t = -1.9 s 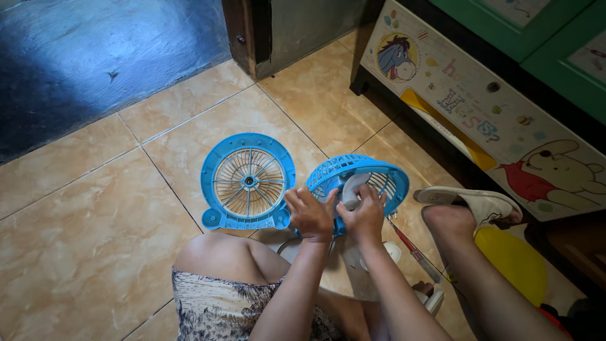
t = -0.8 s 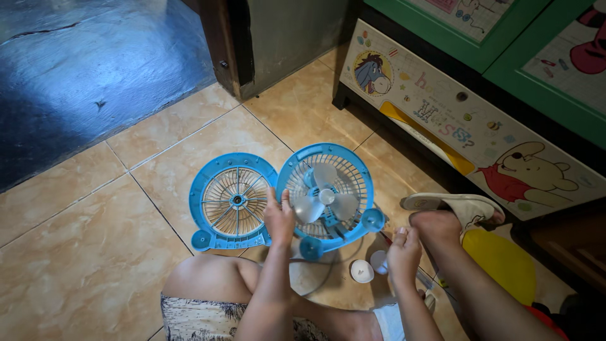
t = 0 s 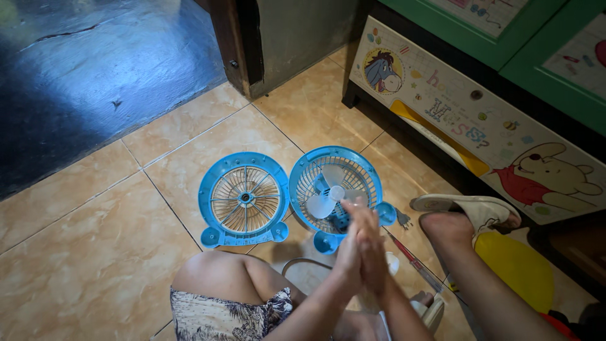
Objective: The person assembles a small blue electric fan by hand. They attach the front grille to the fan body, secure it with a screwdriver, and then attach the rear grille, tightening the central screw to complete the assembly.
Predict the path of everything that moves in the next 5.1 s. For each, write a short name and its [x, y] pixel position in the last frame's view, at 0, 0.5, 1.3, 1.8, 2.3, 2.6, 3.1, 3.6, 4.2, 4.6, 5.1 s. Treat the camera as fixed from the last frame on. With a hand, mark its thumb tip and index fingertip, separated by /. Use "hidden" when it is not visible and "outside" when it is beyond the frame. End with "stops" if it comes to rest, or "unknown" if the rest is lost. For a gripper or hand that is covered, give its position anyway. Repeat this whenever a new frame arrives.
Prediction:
blue fan body with white blades and cord: [336, 193] [336, 193] [344, 186] [351, 188] [352, 189] [352, 190] [352, 191] [345, 183] [328, 189] [321, 185] [304, 180]
red screwdriver with clear handle: [414, 260] [414, 260] [414, 260] [414, 260] [414, 260] [414, 260] [414, 260] [414, 260] [414, 260] [409, 256] [314, 198]
left hand: [353, 215]/[366, 206] [299, 208]/[285, 208] [310, 208]/[305, 195] [310, 204]/[309, 195] [309, 202]/[305, 187] [310, 204]/[305, 188] [308, 202]/[303, 187] [349, 201]/[349, 191] [314, 194]/[326, 188] [293, 184]/[297, 187] [265, 177]/[274, 180]
right hand: [366, 228]/[359, 205] [406, 224]/[414, 216] [385, 208]/[387, 200] [388, 149]/[391, 140] [391, 151]/[390, 151] [397, 154]/[398, 157] [394, 163]/[394, 160] [371, 196]/[371, 190] [366, 247]/[366, 240] [426, 242]/[429, 241] [353, 218]/[352, 220]

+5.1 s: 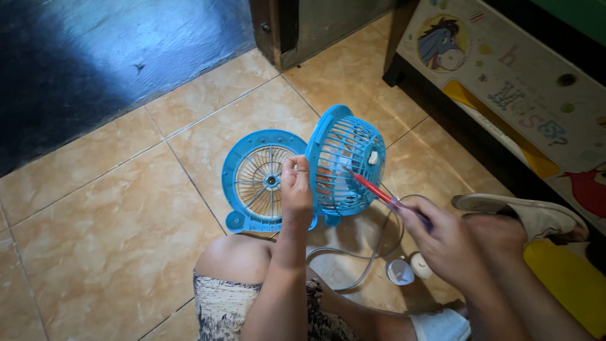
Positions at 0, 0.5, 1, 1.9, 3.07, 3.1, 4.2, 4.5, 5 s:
blue fan body with white blades and cord: [345, 163] [340, 160] [337, 163] [340, 162] [342, 162] [342, 162] [350, 170] stops
red screwdriver with clear handle: [388, 200] [349, 173] [339, 163] [350, 170] [355, 170] [355, 170] [391, 179] [403, 181] [415, 188]
left hand: [302, 157]/[310, 161] [296, 154]/[303, 161] [294, 156]/[302, 162] [297, 156]/[301, 155] [302, 156]/[305, 156] [302, 156]/[305, 156] [326, 168]/[336, 164] [333, 174]/[341, 168] [341, 176]/[347, 173]
right hand: [403, 213]/[400, 214] [358, 184]/[362, 172] [354, 173]/[352, 154] [364, 180]/[369, 169] [374, 183]/[371, 167] [375, 183]/[372, 167] [403, 193]/[407, 178] [414, 193]/[416, 186] [426, 205]/[425, 189]

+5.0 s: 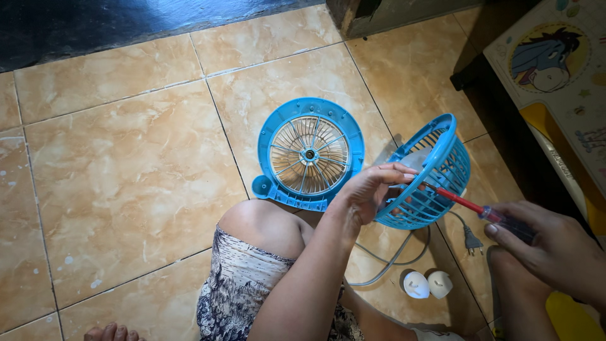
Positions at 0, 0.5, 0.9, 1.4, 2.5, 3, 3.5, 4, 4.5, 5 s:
blue fan body with white blades and cord: [424, 176] [414, 171] [416, 170] [419, 170] [424, 172] [429, 174] [448, 201] [430, 208] stops
red screwdriver with clear handle: [482, 211] [463, 195] [464, 197] [462, 202] [470, 211] [473, 219] [486, 247] [512, 255] [527, 321] [493, 309]
left hand: [408, 176]/[412, 173] [383, 161]/[392, 160] [378, 159]/[388, 157] [377, 156]/[382, 156] [383, 159]/[387, 161] [391, 163]/[398, 166] [469, 244]/[470, 244] [435, 260]/[433, 254] [431, 261]/[424, 253] [430, 260]/[426, 253]
right hand: [490, 234]/[491, 216] [483, 214]/[478, 198] [474, 219]/[481, 197] [475, 212]/[481, 206] [481, 232]/[487, 213] [483, 240]/[493, 227] [479, 247]/[461, 235] [499, 256]/[490, 262] outside/[554, 334] [507, 324]/[520, 314]

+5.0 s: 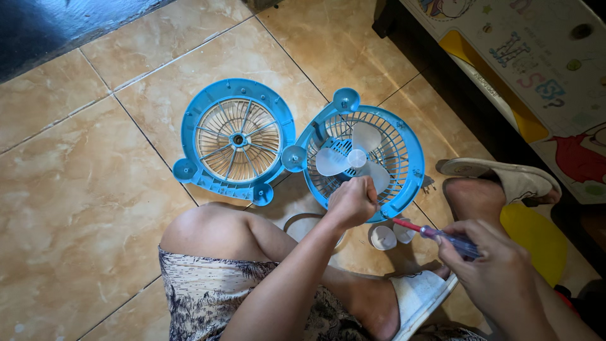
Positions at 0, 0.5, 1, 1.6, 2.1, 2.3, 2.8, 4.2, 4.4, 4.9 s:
blue fan body with white blades and cord: [362, 159] [361, 159] [361, 160] [361, 160] [361, 159] [362, 158] [364, 157] [371, 142] [370, 140] [370, 134]
red screwdriver with clear handle: [428, 232] [429, 227] [428, 226] [427, 226] [491, 245] [472, 251] [450, 240] stops
left hand: [378, 206]/[372, 200] [378, 206]/[373, 200] [375, 204]/[373, 200] [376, 206]/[372, 200] [373, 201]/[371, 199] [375, 211]/[375, 201] [374, 217]/[379, 206] [369, 187]/[372, 185] [372, 189]/[371, 190] [359, 150]/[354, 146]
right hand: [442, 240]/[450, 228] [440, 234]/[448, 224] [438, 234]/[447, 224] [439, 234]/[445, 226] [514, 263]/[511, 256] [486, 265]/[490, 260] [454, 259]/[460, 251] [372, 244]/[373, 223] [371, 243]/[372, 225] [414, 217]/[412, 217]

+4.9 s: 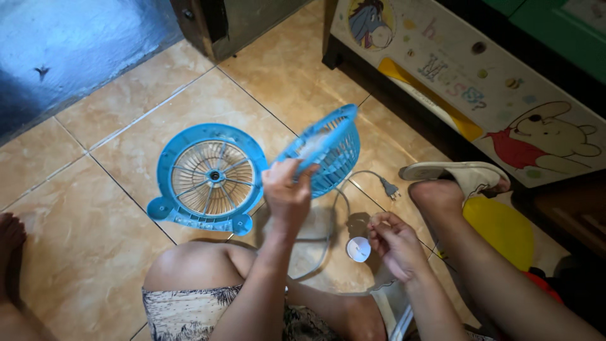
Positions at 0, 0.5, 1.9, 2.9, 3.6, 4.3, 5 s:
blue fan body with white blades and cord: [320, 153] [349, 150] [317, 154] [311, 151] [295, 146] [360, 140] [299, 154]
left hand: [313, 169]/[308, 166] [292, 156]/[295, 160] [241, 144]/[258, 143] [238, 150]/[255, 145] [226, 147]/[252, 158] [326, 170]/[331, 174] [237, 155]/[227, 147]
right hand: [378, 223]/[376, 223] [407, 215]/[401, 215] [367, 206]/[370, 207] [370, 209]/[373, 207] [419, 211]/[424, 201] [327, 224]/[357, 189] [361, 155]/[357, 152]

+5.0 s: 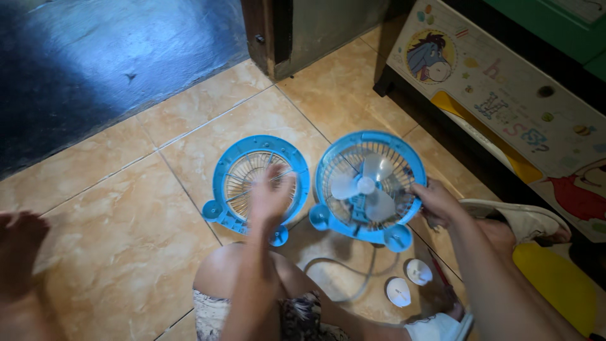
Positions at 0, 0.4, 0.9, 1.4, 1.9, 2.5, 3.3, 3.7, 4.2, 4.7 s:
round blue fan grille: [260, 185] [260, 185] [267, 186] [265, 184] [266, 150] [383, 225] [399, 255] [400, 255] [383, 258] [375, 246]
left hand: [293, 176]/[283, 167] [226, 201]/[205, 194] [236, 209]/[222, 208] [238, 206]/[232, 204] [235, 183]/[223, 168] [313, 241]/[313, 214] [332, 261]/[331, 229] [335, 265]/[335, 229] [359, 206]/[371, 182] [330, 197]/[343, 191]
right hand: [410, 188]/[405, 184] [408, 185]/[403, 189] [444, 215]/[438, 212] [427, 252]/[420, 248] [401, 252]/[394, 250] [508, 205]/[488, 191] [504, 205]/[496, 190] [499, 204]/[485, 193] [455, 196]/[439, 187] [490, 244]/[490, 244]

